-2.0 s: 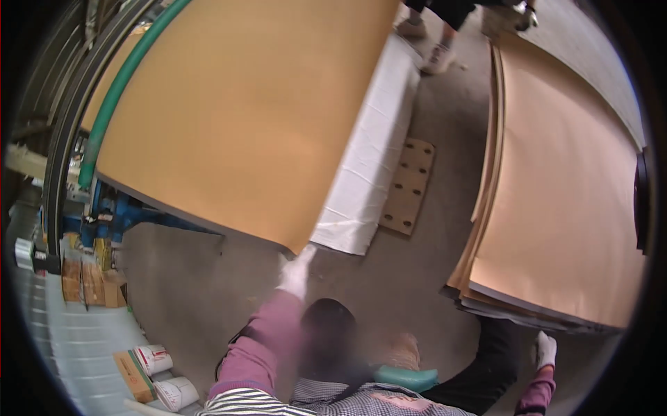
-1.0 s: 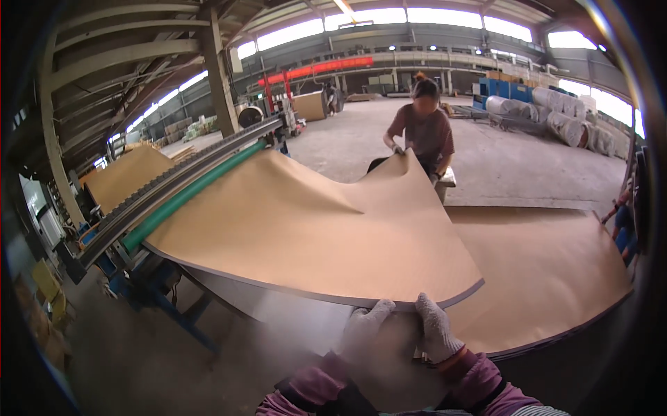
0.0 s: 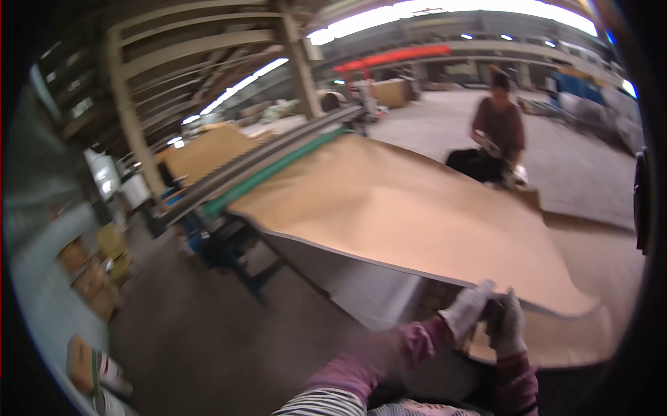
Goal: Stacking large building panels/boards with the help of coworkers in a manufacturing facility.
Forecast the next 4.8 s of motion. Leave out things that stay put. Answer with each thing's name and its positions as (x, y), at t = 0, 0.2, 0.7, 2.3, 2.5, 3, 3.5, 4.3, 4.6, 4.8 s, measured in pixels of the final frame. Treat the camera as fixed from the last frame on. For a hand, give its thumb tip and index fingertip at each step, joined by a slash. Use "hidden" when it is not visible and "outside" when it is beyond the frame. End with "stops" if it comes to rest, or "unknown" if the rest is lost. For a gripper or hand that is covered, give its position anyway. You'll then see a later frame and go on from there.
large tan sheet with grey edge: (401, 213) (358, 228) (471, 214) (540, 223) (545, 230) (564, 254) (536, 283) (529, 280) (518, 273) (513, 282)
large tan sheet with grey edge: hidden hidden hidden hidden hidden (297, 176) (297, 176) (297, 176) (297, 176) (312, 242)
left hand: (479, 288)/(486, 287) (426, 276)/(434, 281) (475, 277)/(483, 291) (311, 258)/(310, 260) (321, 269)/(320, 271) (469, 330)/(466, 337) (446, 339)/(445, 344) (437, 355)/(435, 356) (436, 347)/(432, 350) (342, 305)/(334, 302)
right hand: (510, 288)/(491, 302) (523, 298)/(514, 318) (506, 285)/(488, 291) (601, 280)/(597, 292) (628, 277)/(625, 283) (507, 349)/(518, 340) (547, 358)/(540, 363) (520, 365)/(519, 369) (519, 366)/(520, 371) (532, 349)/(531, 356)

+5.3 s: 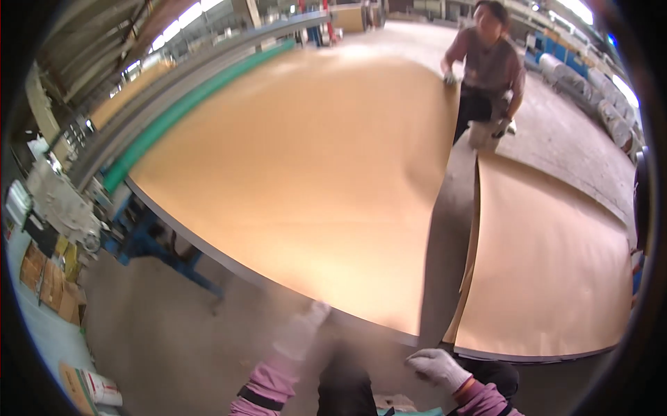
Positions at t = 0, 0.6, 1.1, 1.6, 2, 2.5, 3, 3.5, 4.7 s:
large tan sheet with grey edge: (307, 182) (372, 138) (423, 176) (476, 203) (440, 197) (481, 218) (454, 200) (455, 208) (569, 273)
left hand: (320, 307)/(325, 311) (449, 293)/(462, 302) (449, 306)/(459, 314) (529, 347)/(528, 355) (419, 326)/(437, 324) (497, 328)/(501, 345) (271, 245)/(284, 243) (276, 247)/(281, 248) (476, 326)/(468, 325)
right hand: (412, 361)/(410, 366) (506, 379)/(488, 341) (568, 337)/(549, 350) (554, 356)/(525, 366) (570, 342)/(554, 358) (567, 340)/(535, 356) (592, 331)/(579, 347) (605, 320)/(598, 332) (529, 326)/(521, 328)

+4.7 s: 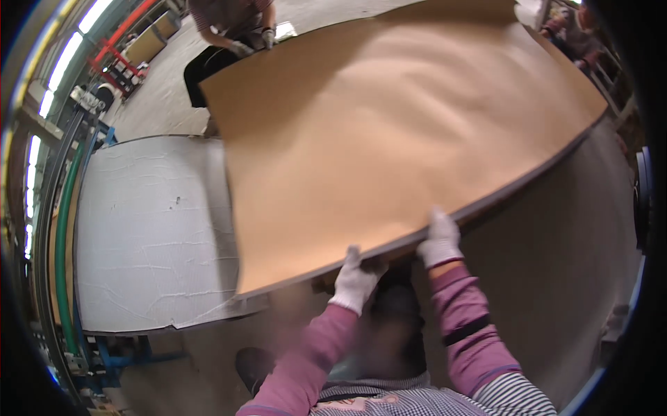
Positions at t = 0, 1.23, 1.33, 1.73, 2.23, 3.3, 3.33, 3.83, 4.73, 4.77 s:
large tan sheet with grey edge: (72, 234) (72, 234) (72, 234) (72, 292) (63, 282) (93, 243) (97, 243) (108, 239) (110, 227) (108, 231)
left hand: (357, 257)/(358, 255) (213, 321)/(215, 327) (175, 335)/(181, 342) (174, 328)/(178, 326) (120, 325)/(135, 319) (162, 317)/(185, 312) (167, 316)/(189, 310) (211, 336)/(237, 346) (116, 329)/(126, 318) (114, 329)/(124, 319)
right hand: (437, 206)/(433, 210) (477, 246)/(479, 249) (477, 246)/(480, 253) (437, 266)/(435, 266) (346, 324)/(343, 313) (293, 292)/(290, 298) (304, 291)/(299, 298) (264, 309)/(256, 310) (374, 250)/(364, 287) (382, 243)/(373, 281)

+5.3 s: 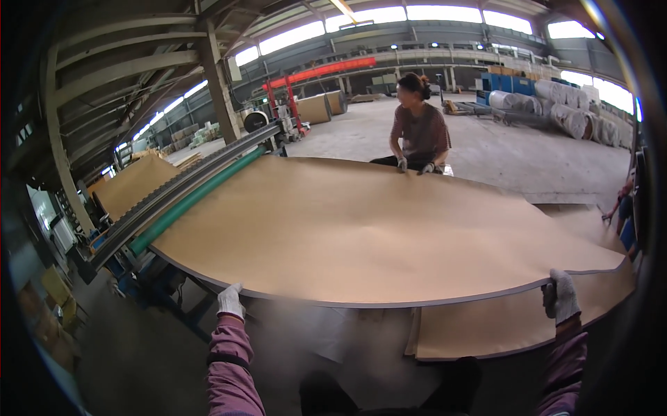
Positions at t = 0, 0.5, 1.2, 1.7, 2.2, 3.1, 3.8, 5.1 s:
large tan sheet with grey edge: (365, 229) (387, 231) (485, 252) (492, 265) (483, 276) (476, 278) (465, 266) (465, 266)
large tan sheet with grey edge: hidden hidden hidden (269, 195) (269, 195) (269, 195) (268, 234) (342, 235)
left hand: (239, 283)/(239, 286) (247, 289)/(248, 289) (344, 310)/(351, 310) (390, 333)/(395, 336) (396, 357)/(396, 361) (343, 344)/(343, 347) (288, 314)/(291, 305) (335, 291)/(349, 290)
right hand: (553, 269)/(548, 283) (574, 259)/(573, 272) (616, 265)/(603, 278) (523, 325)/(519, 328) (499, 357)/(494, 359) (509, 349)/(509, 357) (440, 332)/(439, 334) (485, 289)/(473, 298)

